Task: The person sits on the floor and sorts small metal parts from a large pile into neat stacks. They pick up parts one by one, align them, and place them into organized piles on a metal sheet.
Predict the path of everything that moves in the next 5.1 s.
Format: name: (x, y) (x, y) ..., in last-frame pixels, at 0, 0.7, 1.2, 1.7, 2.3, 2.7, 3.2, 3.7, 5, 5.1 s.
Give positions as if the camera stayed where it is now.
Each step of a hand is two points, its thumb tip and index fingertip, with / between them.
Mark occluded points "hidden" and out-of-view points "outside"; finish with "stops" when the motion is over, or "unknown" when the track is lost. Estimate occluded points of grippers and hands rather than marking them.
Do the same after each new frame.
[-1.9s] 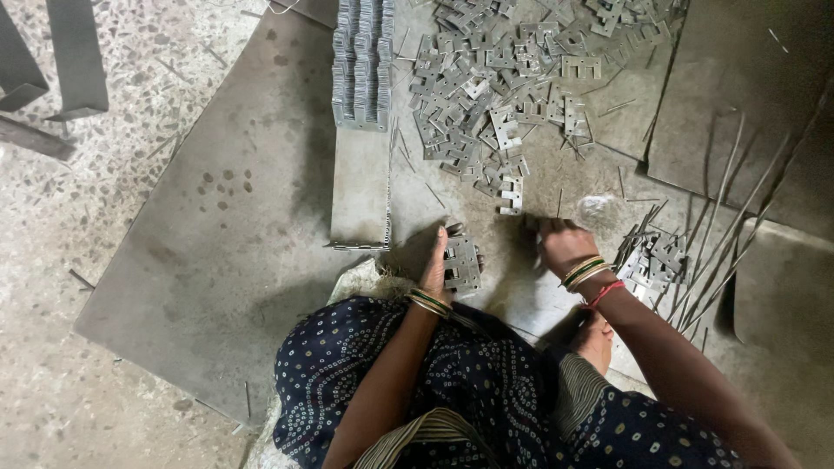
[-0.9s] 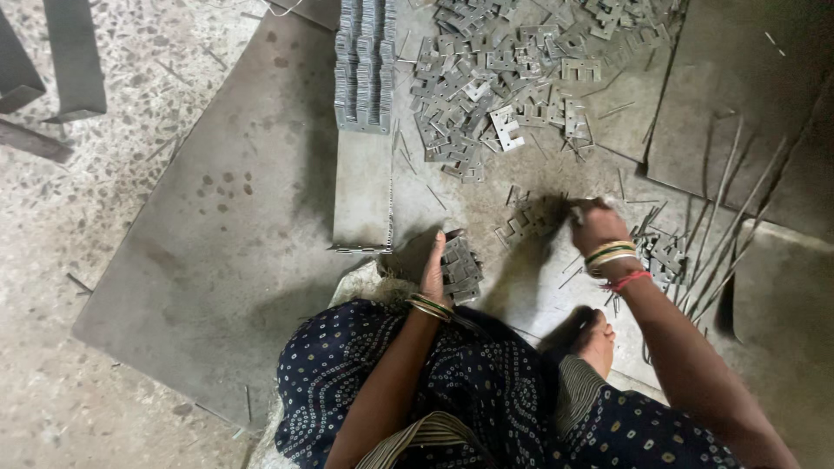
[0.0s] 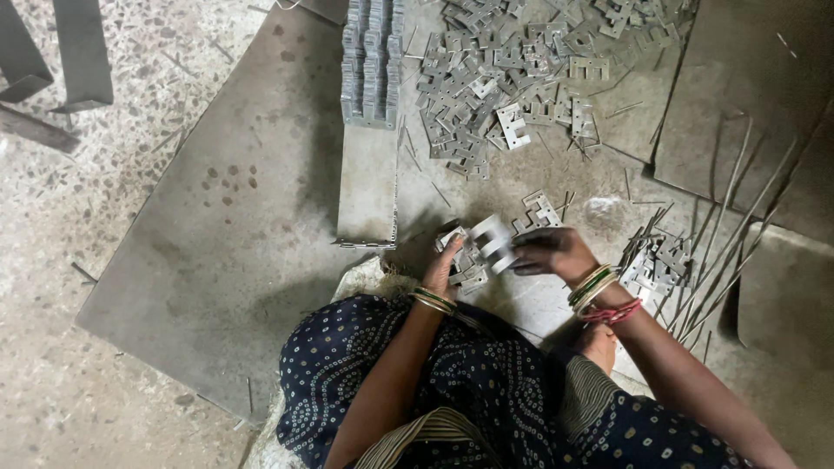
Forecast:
stack of E-shaped metal plates: (465, 264) (467, 266) (459, 261) (449, 275) (443, 281) (439, 277) (429, 281) (442, 270) (524, 260) (519, 258)
left hand: (459, 237)/(459, 228) (450, 232)/(468, 238) (419, 228)/(459, 231) (417, 246)/(452, 250) (408, 247)/(446, 248) (406, 246)/(436, 244) (382, 254)/(428, 248) (406, 246)/(437, 242) (511, 266)/(520, 234) (506, 284)/(515, 221)
right hand: (530, 238)/(531, 224) (542, 252)/(538, 237) (539, 226)/(550, 212) (463, 230)/(441, 191) (570, 236)/(629, 217) (543, 280)/(590, 251) (485, 283)/(507, 261) (541, 261)/(559, 229) (522, 279)/(535, 225) (526, 276)/(530, 222)

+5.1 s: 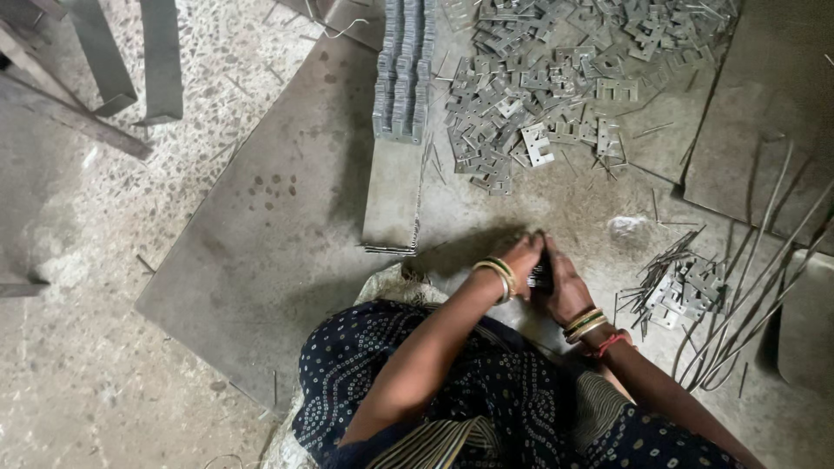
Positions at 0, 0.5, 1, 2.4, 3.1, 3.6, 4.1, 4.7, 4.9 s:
stack of E-shaped metal plates: (540, 274) (525, 258) (537, 264) (523, 242) (400, 158) (398, 159) stops
two-pronged bent wire rod: (755, 264) (755, 264) (755, 264) (755, 264) (755, 264) (755, 264) (776, 268) (765, 208) (703, 150)
left hand: (526, 299)/(537, 236) (499, 223)/(510, 215) (501, 222)/(526, 213) (539, 260)/(521, 241) (389, 175)/(382, 124) (401, 176)/(367, 106) (399, 179)/(392, 111) (403, 193)/(371, 152) (401, 193)/(371, 154)
right hand: (546, 292)/(552, 238) (533, 286)/(541, 231) (546, 288)/(564, 229) (558, 289)/(588, 246) (558, 290)/(582, 248) (556, 288)/(577, 249) (696, 314)/(731, 297) (726, 268)/(743, 273) (648, 163)/(675, 135)

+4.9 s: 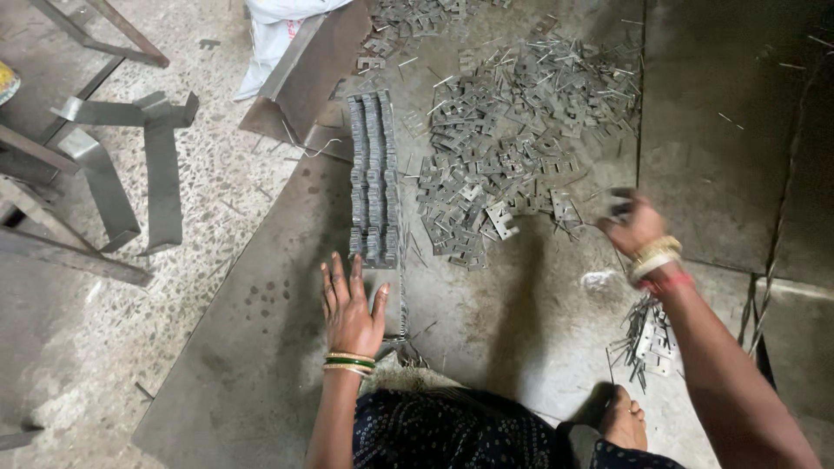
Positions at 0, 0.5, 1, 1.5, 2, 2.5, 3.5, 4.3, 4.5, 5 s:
two-pronged bent wire rod: (636, 211) (487, 123) (532, 221) (469, 156) (523, 241) (536, 247) (528, 204) (597, 236) (576, 193) (560, 250)
heap of loose E-shaped metal plates: (498, 167) (503, 154) (495, 197) (494, 197) (499, 204) (504, 211) (515, 210) (524, 217) stops
right hand: (600, 224)/(616, 197) (501, 167)/(506, 155) (577, 298)/(578, 267) (497, 213)/(499, 190) (596, 301)/(587, 271) (633, 303)/(619, 274) (593, 249)/(586, 225) (633, 287)/(642, 265) (581, 232)/(603, 211) (601, 337)/(609, 306)

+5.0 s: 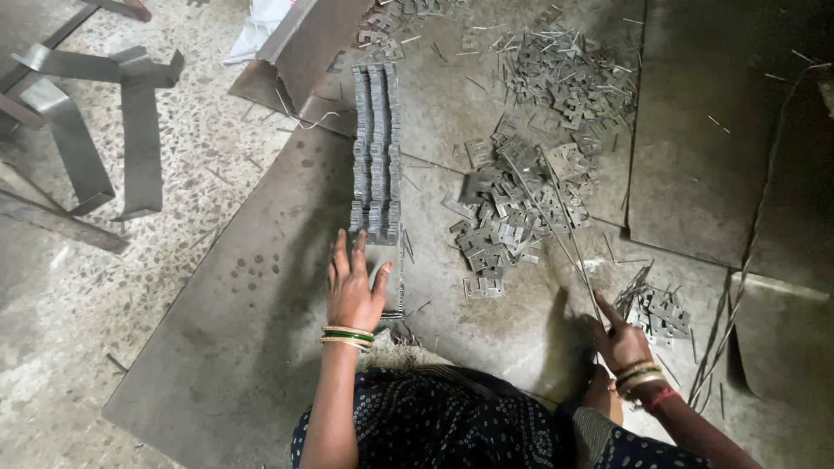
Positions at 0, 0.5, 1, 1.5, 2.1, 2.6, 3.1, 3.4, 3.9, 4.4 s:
two-pronged bent wire rod: (560, 234) (623, 224) (566, 266) (647, 191) (606, 246) (583, 237) (559, 228) (502, 209) (542, 258) (585, 277)
heap of loose E-shaped metal plates: (521, 206) (519, 213) (509, 223) (507, 224) (509, 227) (506, 221) (511, 218) (512, 216) (511, 223) (517, 230)
right hand: (590, 323)/(598, 293) (612, 289)/(639, 269) (579, 360)/(597, 322) (632, 236)/(663, 223) (602, 300)/(622, 272) (592, 186)/(610, 180) (586, 288)/(596, 260) (537, 272)/(539, 246) (602, 321)/(600, 293) (682, 321)/(682, 308)

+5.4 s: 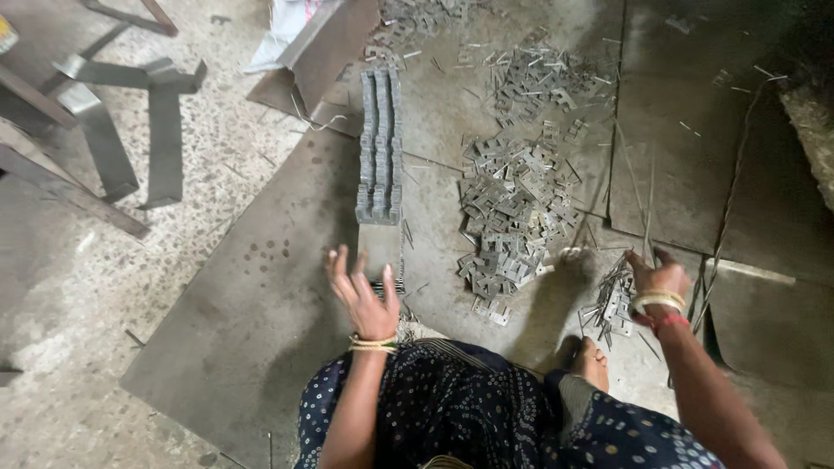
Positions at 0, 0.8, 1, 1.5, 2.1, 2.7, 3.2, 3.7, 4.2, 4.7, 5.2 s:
two-pronged bent wire rod: (642, 208) (563, 242) (635, 251) (714, 299) (734, 284) (715, 308) stops
left hand: (387, 268)/(362, 254) (439, 310)/(426, 287) (444, 324)/(430, 301) (510, 408)/(474, 372) (465, 312)/(451, 294) (481, 257)/(469, 250) (454, 195)/(446, 199) (474, 243)/(476, 250) (475, 244)/(507, 266) (468, 241)/(497, 253) (470, 252)/(487, 260)
right hand: (627, 253)/(658, 247) (567, 279)/(587, 261) (607, 283)/(633, 271) (667, 331)/(690, 322) (677, 327)/(683, 306) (525, 259)/(524, 242) (498, 269)/(482, 257) (549, 280)/(530, 269) (532, 285)/(538, 268) (521, 276)/(528, 256) (531, 299)/(535, 280)

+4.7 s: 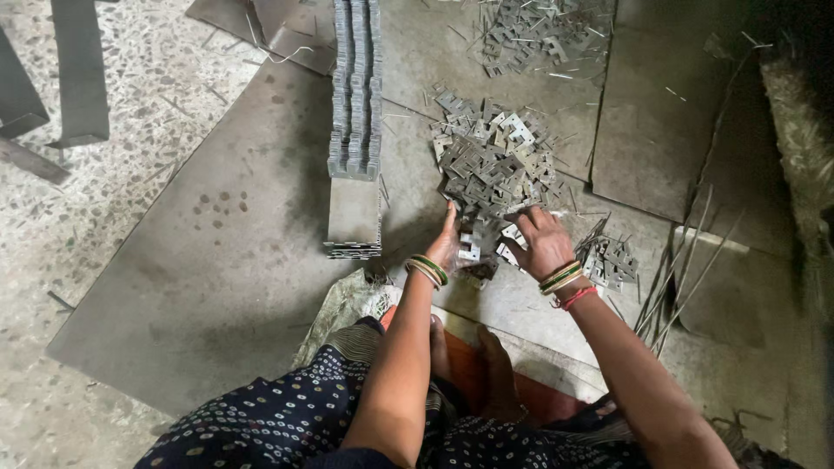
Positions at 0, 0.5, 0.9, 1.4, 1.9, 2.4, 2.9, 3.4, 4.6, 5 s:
small stack of E-shaped metal plates: (470, 245) (463, 252) (467, 254) (468, 247) (461, 249) (452, 241) (436, 248) (428, 242) (439, 251) (435, 249)
left hand: (450, 202)/(478, 214) (452, 213)/(468, 222) (459, 216)/(471, 215) (457, 212)/(480, 218) (454, 212)/(464, 217) (436, 206)/(462, 217) (427, 207)/(451, 227) (417, 205)/(419, 207) (427, 213)/(424, 220) (419, 212)/(443, 223)
right hand: (505, 241)/(514, 220) (511, 264)/(516, 244) (523, 252)/(525, 243) (514, 253)/(518, 244) (521, 253)/(526, 246) (519, 249)/(523, 239) (481, 245)/(475, 229) (486, 247)/(488, 240) (474, 245)/(484, 242) (479, 247)/(480, 237)

